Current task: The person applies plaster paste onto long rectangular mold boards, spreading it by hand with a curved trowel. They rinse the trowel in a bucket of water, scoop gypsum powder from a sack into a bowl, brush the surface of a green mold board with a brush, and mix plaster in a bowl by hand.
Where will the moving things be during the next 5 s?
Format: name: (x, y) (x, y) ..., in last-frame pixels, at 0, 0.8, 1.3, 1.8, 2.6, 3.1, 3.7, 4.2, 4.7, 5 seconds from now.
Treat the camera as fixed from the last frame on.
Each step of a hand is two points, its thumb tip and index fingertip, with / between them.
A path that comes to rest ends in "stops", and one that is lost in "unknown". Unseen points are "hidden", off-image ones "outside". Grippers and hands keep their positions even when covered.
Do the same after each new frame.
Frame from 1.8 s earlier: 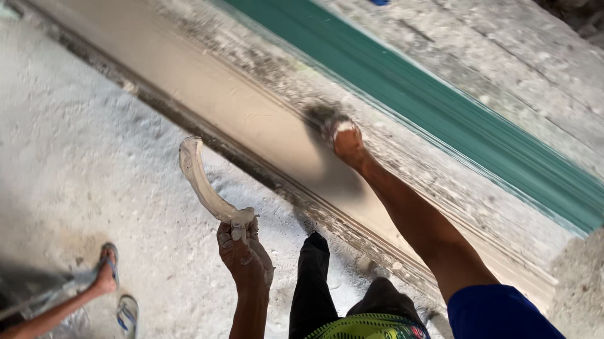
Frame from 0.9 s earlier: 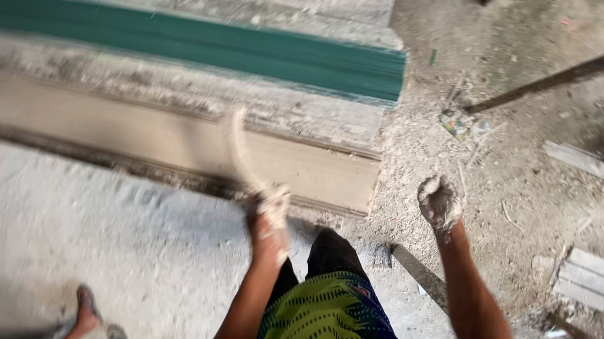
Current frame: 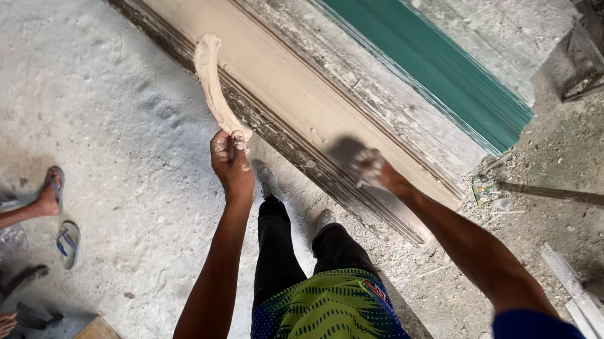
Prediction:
curved plaster-coated trowel: (212, 92) (262, 70) (240, 52) (281, 87) (405, 196) (430, 246) (358, 166) (132, 29) outside outside
left hand: (241, 137)/(233, 129) (244, 98)/(240, 85) (221, 70)/(218, 60) (261, 106)/(260, 101) (387, 223)/(384, 213) (415, 259)/(422, 246) (336, 206)/(334, 196) (140, 72)/(130, 61) outside outside
right hand: (344, 158)/(339, 159) (280, 42)/(277, 39) (260, 31)/(258, 27) (304, 67)/(300, 62) (432, 163)/(427, 154) (454, 239)/(428, 230) (458, 132)/(452, 135) (152, 8)/(151, 5) outside outside

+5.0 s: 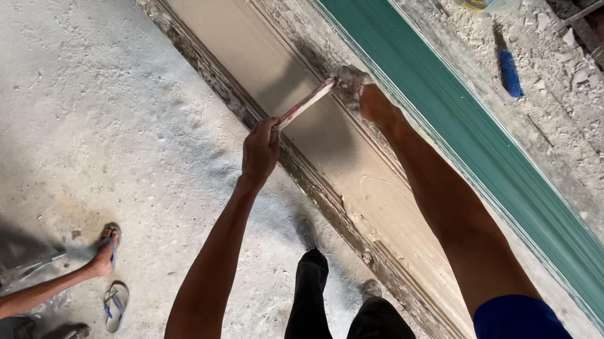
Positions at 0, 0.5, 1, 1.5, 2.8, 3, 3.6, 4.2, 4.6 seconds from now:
curved plaster-coated trowel: (305, 105) (284, 91) (341, 153) (415, 239) outside outside (381, 219) (38, 84) outside
left hand: (279, 124)/(278, 114) (263, 105)/(261, 97) (322, 174)/(320, 168) (398, 266)/(396, 258) outside outside (399, 253)/(389, 240) (87, 111)/(81, 107) (17, 54)/(16, 50)
right hand: (332, 86)/(325, 66) (312, 74)/(305, 70) (367, 138)/(352, 132) (441, 220)/(427, 212) outside outside (417, 253)/(403, 253) (246, 107)/(239, 118) outside

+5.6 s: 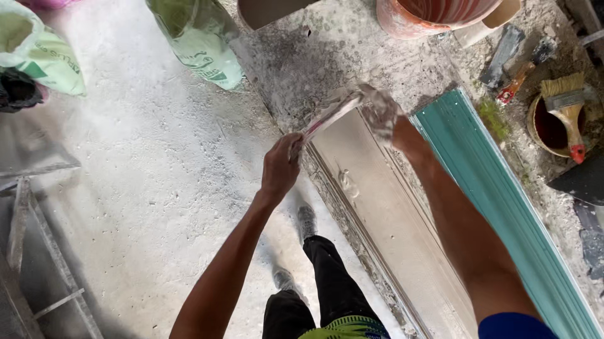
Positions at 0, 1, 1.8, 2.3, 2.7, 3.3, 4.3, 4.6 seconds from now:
curved plaster-coated trowel: (328, 118) (338, 129) (370, 186) (422, 266) (461, 332) outside outside outside
left hand: (300, 141)/(300, 130) (313, 142)/(315, 124) (344, 200)/(347, 187) (396, 279)/(398, 269) outside/(438, 338) outside outside outside
right hand: (356, 115)/(350, 90) (354, 112)/(356, 110) (390, 172)/(383, 160) (439, 255)/(434, 248) (479, 322)/(473, 311) outside outside outside

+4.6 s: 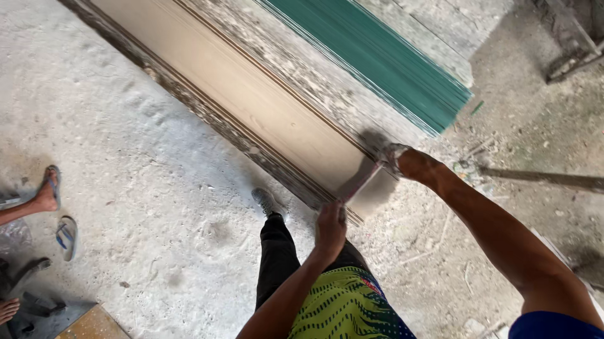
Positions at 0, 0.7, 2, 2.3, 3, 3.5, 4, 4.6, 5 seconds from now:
curved plaster-coated trowel: (362, 182) (407, 203) (219, 97) (263, 121) (305, 138) (295, 128) (315, 146) (361, 174) (321, 151)
left hand: (342, 209)/(342, 202) (399, 224)/(399, 213) (238, 151)/(230, 136) (255, 160)/(251, 150) (281, 162)/(280, 153) (277, 151)/(274, 140) (296, 165)/(295, 160) (347, 211)/(344, 196) (313, 194)/(313, 184)
right hand: (381, 165)/(374, 159) (432, 208)/(402, 198) (326, 135)/(317, 140) (320, 90)/(319, 100) (340, 119)/(328, 106) (304, 99)/(295, 94) (334, 124)/(328, 119) (384, 157)/(380, 146) (352, 183)/(334, 186)

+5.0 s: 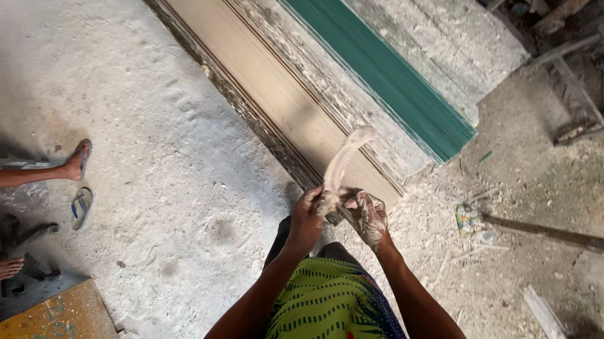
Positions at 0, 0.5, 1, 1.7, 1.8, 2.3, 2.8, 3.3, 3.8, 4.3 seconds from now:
curved plaster-coated trowel: (340, 162) (273, 137) (126, 48) outside outside outside outside outside outside outside
left hand: (326, 198)/(327, 189) (271, 173)/(270, 164) (139, 82)/(146, 78) outside outside outside outside outside outside outside
right hand: (363, 193)/(346, 194) (282, 130)/(274, 134) (169, 77)/(164, 90) outside outside outside outside outside outside outside

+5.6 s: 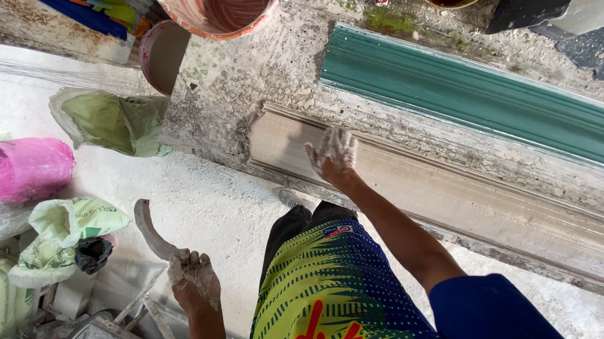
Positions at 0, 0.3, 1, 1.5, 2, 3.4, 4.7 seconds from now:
curved plaster-coated trowel: (153, 238) (151, 235) (161, 234) (147, 249) (147, 215) (143, 196) (134, 196)
left hand: (174, 258)/(180, 257) (175, 257)/(182, 256) (184, 254)/(189, 254) (169, 266)/(177, 265) (164, 236)/(170, 236) (155, 221)/(161, 215) (150, 223)/(157, 220)
right hand: (306, 147)/(328, 128) (283, 145)/(302, 119) (300, 148)/(320, 125) (248, 147)/(246, 143) (309, 95)/(307, 102) (271, 132)/(291, 103) (279, 117)/(278, 127)

